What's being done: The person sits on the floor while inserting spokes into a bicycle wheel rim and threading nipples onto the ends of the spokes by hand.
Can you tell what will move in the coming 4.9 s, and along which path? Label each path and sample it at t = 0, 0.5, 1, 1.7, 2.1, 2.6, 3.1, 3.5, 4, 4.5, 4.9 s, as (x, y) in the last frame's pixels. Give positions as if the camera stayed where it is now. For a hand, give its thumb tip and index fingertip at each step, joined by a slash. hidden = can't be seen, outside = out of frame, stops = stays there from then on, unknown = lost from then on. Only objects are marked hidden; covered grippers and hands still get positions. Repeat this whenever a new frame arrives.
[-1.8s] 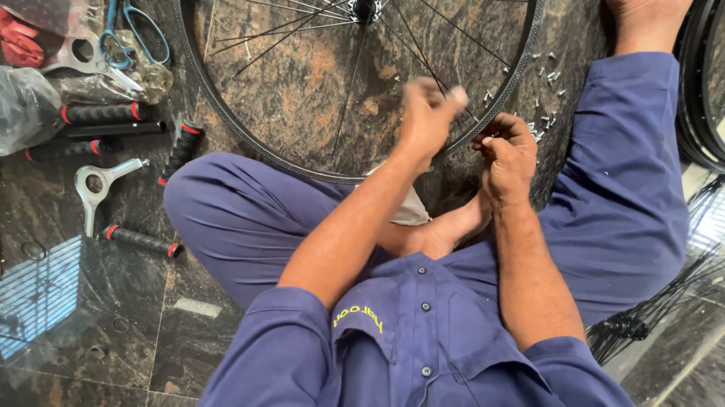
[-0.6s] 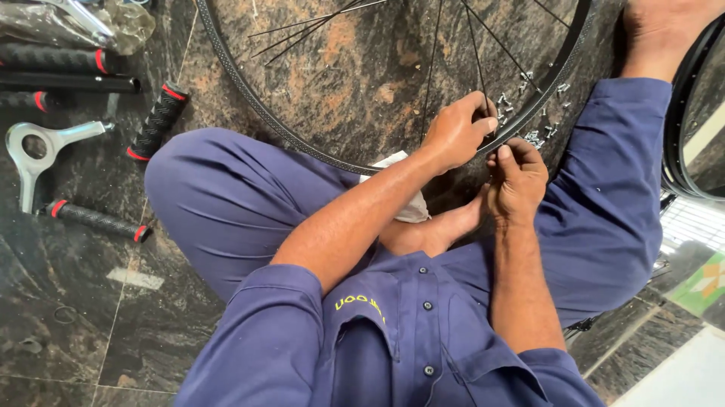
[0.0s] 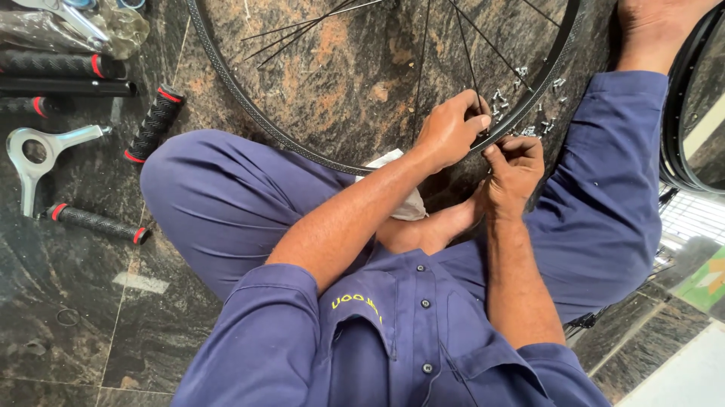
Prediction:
black bicycle wheel with hub and spokes: (387, 11) (389, 10) (384, 11) (385, 4) outside outside outside outside outside stops
thin black spoke: (468, 54) (468, 54) (466, 56) (465, 44) (451, 27) (445, 24) (449, 24) stops
left hand: (487, 118)/(482, 116) (488, 118)/(484, 116) (484, 114)/(481, 109) (484, 102)/(482, 93) (478, 127)/(484, 116) (477, 122)/(494, 104) (481, 123)/(496, 105) (482, 119)/(494, 108) (489, 126)/(505, 109) (481, 122)/(496, 111) (486, 120)/(499, 104)
right hand: (489, 146)/(509, 145) (488, 145)/(505, 132) (485, 140)/(494, 131) (484, 137)/(494, 131) (476, 135)/(482, 131) (477, 136)/(484, 129) (476, 137)/(485, 127) stops

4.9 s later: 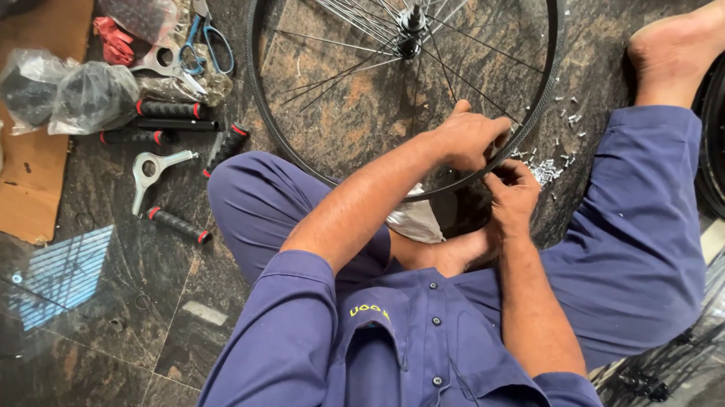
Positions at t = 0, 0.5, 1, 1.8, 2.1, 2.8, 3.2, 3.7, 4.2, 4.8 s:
black bicycle wheel with hub and spokes: (408, 41) (406, 40) (402, 41) (395, 56) (393, 48) (377, 58) (376, 63) (375, 69) (373, 70) (379, 54)
thin black spoke: hidden hidden hidden (376, 95) (455, 92) (427, 112) (426, 103) (424, 103) (424, 105) (413, 93)
left hand: (485, 156)/(496, 142) (485, 157)/(496, 143) (496, 146)/(502, 135) (371, 90)/(369, 91) (436, 132)/(447, 137) (464, 151)/(462, 157) (465, 150)/(463, 155) (464, 150)/(461, 157) (464, 154)/(458, 160) (455, 158)/(464, 147)
right hand: (485, 172)/(494, 165) (483, 172)/(494, 162) (492, 160)/(498, 157) (499, 155)/(511, 148) (497, 152)/(506, 145) (506, 181)/(505, 163) (498, 173)/(497, 172) (472, 170)/(478, 163) (470, 169)/(487, 163) (468, 169)/(476, 163)

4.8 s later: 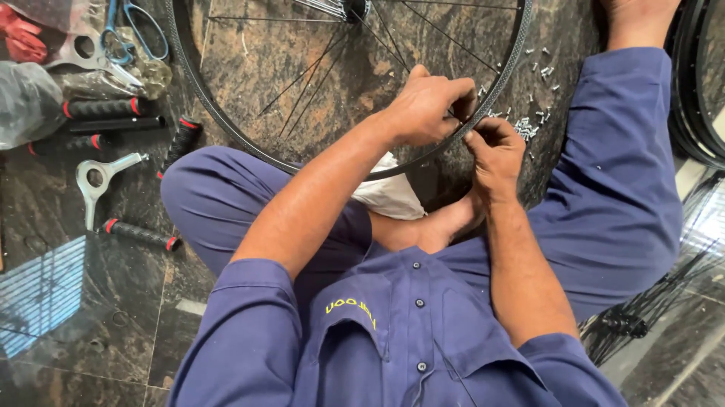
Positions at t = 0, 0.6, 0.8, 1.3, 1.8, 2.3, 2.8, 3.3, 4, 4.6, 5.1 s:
black bicycle wheel with hub and spokes: (355, 11) (352, 2) (352, 1) (351, 5) (349, 6) (351, 7) (354, 4) (350, 5) (344, 10) (341, 14) (338, 8)
thin black spoke: hidden hidden hidden hidden hidden hidden hidden (399, 63) (410, 46) (408, 47) (404, 43)
left hand: (453, 123)/(463, 111) (457, 117)/(469, 100) (458, 119)/(470, 99) (454, 121)/(469, 102) (453, 116)/(467, 101) (453, 115)/(467, 103) (449, 74)/(434, 42) (423, 124)/(423, 127) (443, 102)/(442, 107) (440, 101)/(440, 107) (441, 107)/(438, 94)
right hand: (466, 133)/(475, 125) (464, 133)/(472, 123) (464, 133)/(471, 124) (464, 134)/(471, 123) (484, 141)/(479, 119) (483, 129)/(480, 119) (490, 122)/(486, 115) (499, 102)/(496, 104) (458, 125)/(462, 121) (451, 127)/(455, 122) (448, 126)/(458, 122)

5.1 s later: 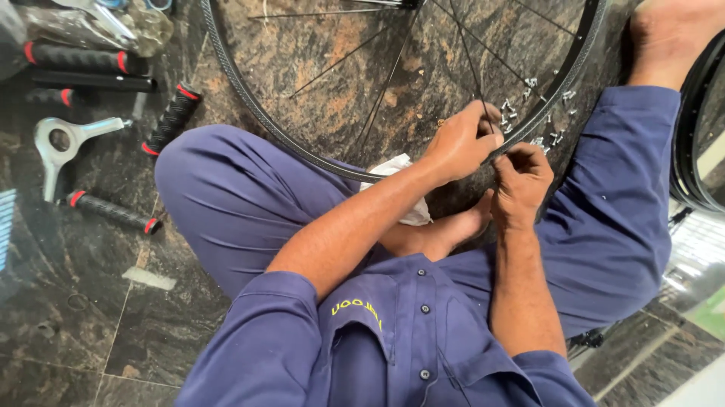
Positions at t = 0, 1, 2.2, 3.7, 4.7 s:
black bicycle wheel with hub and spokes: (406, 9) (430, 2) (414, 1) (404, 10) outside
thin black spoke: (471, 61) hidden (459, 42) (457, 48) hidden
left hand: (498, 137)/(495, 120) (502, 146)/(497, 134) (518, 136)/(516, 127) (521, 135)/(520, 124) outside
right hand: (497, 154)/(507, 151) (509, 156)/(515, 149) (519, 159)/(533, 135) (502, 165)/(532, 128) (520, 140)/(559, 105)

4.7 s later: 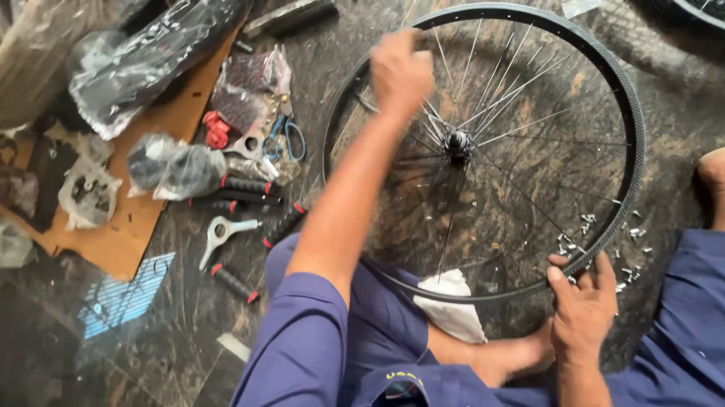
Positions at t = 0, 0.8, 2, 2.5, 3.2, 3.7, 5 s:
black bicycle wheel with hub and spokes: (462, 150) (459, 135) (456, 138) (451, 141) (454, 142) (454, 138) (461, 141)
left hand: (422, 55)/(417, 32) (378, 46)/(376, 29) (428, 6)/outside (449, 2)/outside (464, 3)/(477, 1) outside (564, 26)/(560, 32)
right hand: (553, 273)/(593, 247) (554, 248)/(587, 224) (545, 250)/(580, 224) (538, 255)/(573, 228) stops

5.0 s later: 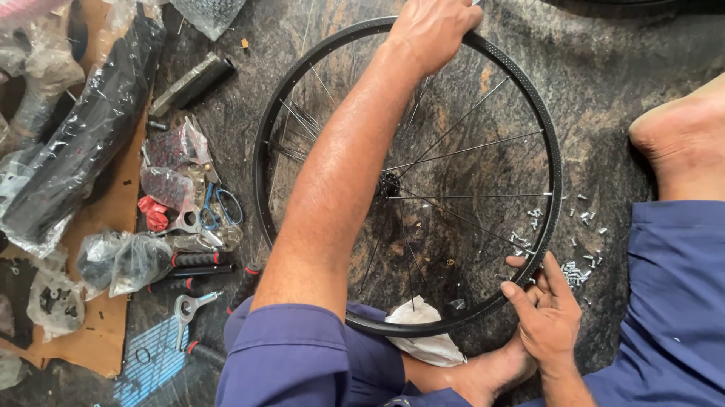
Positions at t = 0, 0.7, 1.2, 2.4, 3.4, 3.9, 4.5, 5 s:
black bicycle wheel with hub and spokes: (391, 183) (397, 186) (387, 198) (395, 206) (383, 217) (380, 217) (404, 190) (411, 185)
thin black spoke: hidden hidden hidden (410, 235) (407, 233) (478, 241) (481, 247) (503, 249)
left hand: (463, 20)/(462, 25) (525, 77)/(532, 76) (417, 290)/(405, 283) (426, 248)/(423, 239) (429, 252)/(422, 241) (486, 236)/(465, 197) (434, 283)/(426, 252) (380, 191)/(381, 184)
right hand: (510, 289)/(545, 247) (508, 294)/(542, 253) (523, 306)/(542, 280) (497, 332)/(512, 316) (490, 349)/(511, 327) (494, 350)/(515, 328) (512, 326)/(537, 300) (495, 338)/(523, 324)

